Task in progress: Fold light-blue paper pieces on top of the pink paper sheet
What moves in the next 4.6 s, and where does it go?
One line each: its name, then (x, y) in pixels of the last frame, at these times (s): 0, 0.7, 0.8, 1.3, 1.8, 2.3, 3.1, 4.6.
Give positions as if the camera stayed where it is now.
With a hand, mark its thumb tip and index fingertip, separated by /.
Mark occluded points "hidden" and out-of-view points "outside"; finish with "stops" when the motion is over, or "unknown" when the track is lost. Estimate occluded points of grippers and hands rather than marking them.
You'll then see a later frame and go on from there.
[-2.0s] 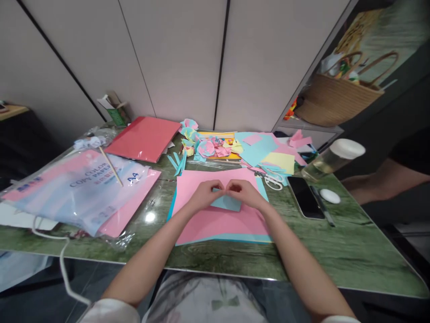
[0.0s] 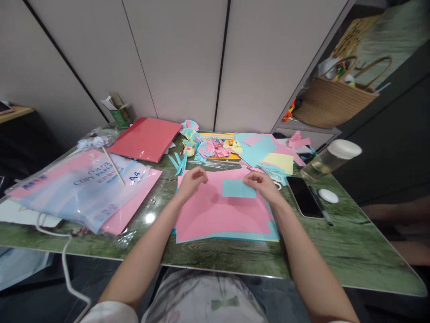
folded light-blue paper: (239, 188) (228, 200) (232, 196) (229, 196) (223, 201) (225, 200) (222, 196) (227, 199)
left hand: (207, 180)/(208, 179) (218, 191)/(221, 192) (217, 190)/(218, 190) (224, 189)/(223, 190) (217, 190)/(218, 191) (221, 192)/(223, 193) (216, 189)/(217, 190) (227, 192)/(226, 192)
right hand: (245, 180)/(244, 183) (232, 188)/(231, 191) (236, 185)/(236, 188) (234, 186)/(234, 188) (240, 194)/(240, 196) (229, 193)/(229, 193) (242, 185)/(239, 185) (234, 190)/(233, 192)

